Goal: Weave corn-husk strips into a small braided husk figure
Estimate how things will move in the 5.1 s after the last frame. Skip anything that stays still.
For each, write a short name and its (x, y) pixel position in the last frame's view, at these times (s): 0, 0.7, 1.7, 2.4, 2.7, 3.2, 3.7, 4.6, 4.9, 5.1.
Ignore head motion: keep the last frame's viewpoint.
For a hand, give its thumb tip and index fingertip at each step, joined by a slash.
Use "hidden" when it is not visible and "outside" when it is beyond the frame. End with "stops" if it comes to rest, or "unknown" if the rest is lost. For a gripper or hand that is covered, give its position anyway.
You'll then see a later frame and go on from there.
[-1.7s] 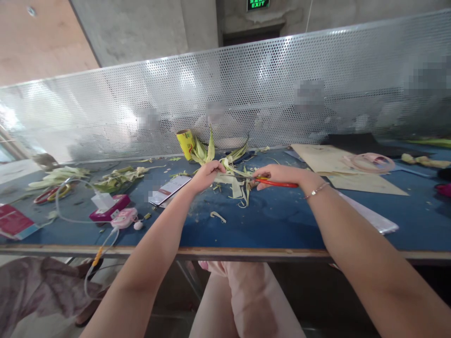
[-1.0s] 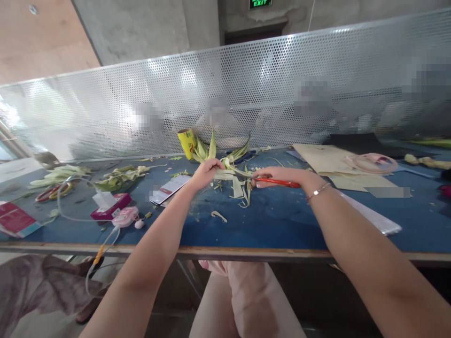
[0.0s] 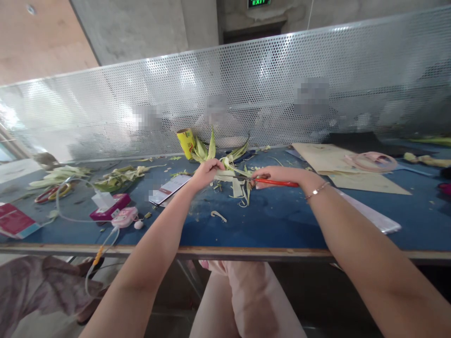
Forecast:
red and yellow scissors: (266, 181) (267, 178) hidden (267, 181) (269, 179) (286, 174) (285, 184) stops
pale green corn husk leaf: (223, 175) (219, 171) (223, 173) (224, 172) (224, 171) (218, 159) (213, 173) (238, 191) (242, 190) (242, 189)
left hand: (215, 169)/(223, 171) (210, 166)/(219, 167) (213, 167)/(222, 168) (214, 167)/(222, 167) (214, 165)/(223, 166) (213, 159)/(218, 153) (219, 151)/(215, 155) (235, 168)/(232, 173) stops

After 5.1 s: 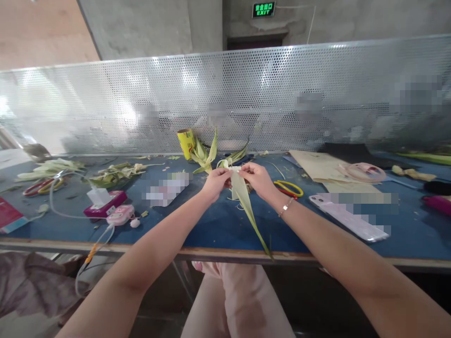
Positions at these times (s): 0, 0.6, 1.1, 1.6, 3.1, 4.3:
left hand: (237, 170)/(233, 176) (237, 170)/(233, 175) (230, 166)/(226, 174) (236, 170)/(235, 175) (236, 171)/(235, 174) (223, 161)/(229, 174)

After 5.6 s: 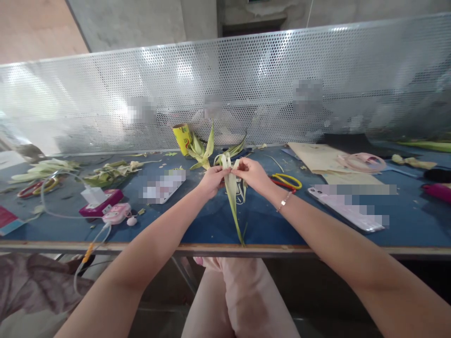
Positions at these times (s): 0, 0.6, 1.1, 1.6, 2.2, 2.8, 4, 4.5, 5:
pale green corn husk leaf: (231, 187) (223, 182) (223, 181) (230, 183) (230, 174) (230, 175) (229, 176) (239, 168) (235, 170)
left hand: (233, 169)/(232, 172) (215, 162)/(215, 165) (217, 160)/(215, 166) (230, 164)/(231, 168) (223, 164)/(222, 165) (221, 162)/(219, 164) (222, 158)/(222, 165) (234, 173)/(232, 173) (233, 169)/(233, 174)
right hand: (230, 172)/(236, 170) (234, 187)/(238, 183) (236, 167)/(241, 167) (225, 173)/(231, 175) (230, 169)/(233, 170) (237, 160)/(239, 161) (233, 166)/(235, 166) (241, 156)/(243, 155) (232, 167)/(235, 168)

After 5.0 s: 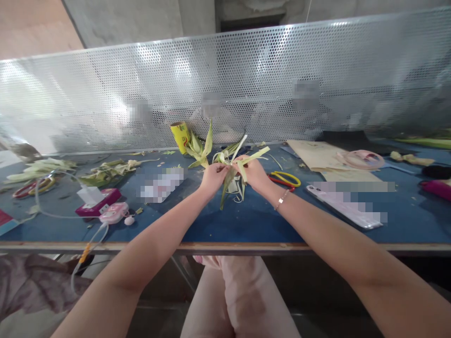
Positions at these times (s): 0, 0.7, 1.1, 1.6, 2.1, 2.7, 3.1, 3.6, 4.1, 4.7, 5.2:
right hand: (231, 165)/(233, 166) (226, 172)/(226, 174) (225, 170)/(226, 170) (227, 167)/(230, 170) (228, 168)/(231, 169) (237, 155)/(236, 161) (241, 154)/(241, 156) (230, 166)/(236, 162) (228, 167)/(233, 168) (232, 166)/(237, 162) (232, 160)/(237, 164)

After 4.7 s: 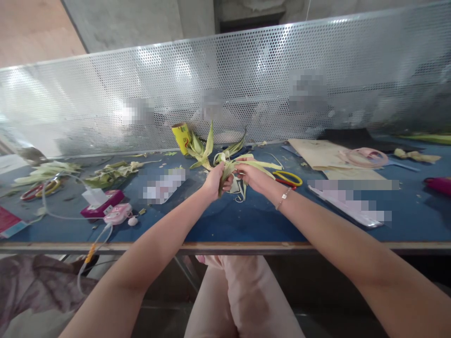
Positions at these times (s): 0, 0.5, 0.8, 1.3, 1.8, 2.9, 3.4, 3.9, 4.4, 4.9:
pale green corn husk leaf: (232, 167) (234, 169) (234, 169) (237, 168) (237, 168) (226, 163) stops
left hand: (226, 162)/(232, 172) (230, 169)/(235, 172) (235, 173)/(236, 176) (236, 168)/(235, 174) (235, 172)/(234, 176) (209, 159)/(210, 163) (208, 160)/(206, 160) (211, 160)/(208, 162) stops
right hand: (233, 166)/(237, 162) (233, 159)/(238, 164) (230, 166)/(232, 169) (239, 156)/(242, 159) (238, 157)/(241, 157) (267, 161)/(265, 162) (253, 174)/(252, 172) (248, 177)/(242, 176) (243, 164)/(241, 162) (246, 164)/(244, 164)

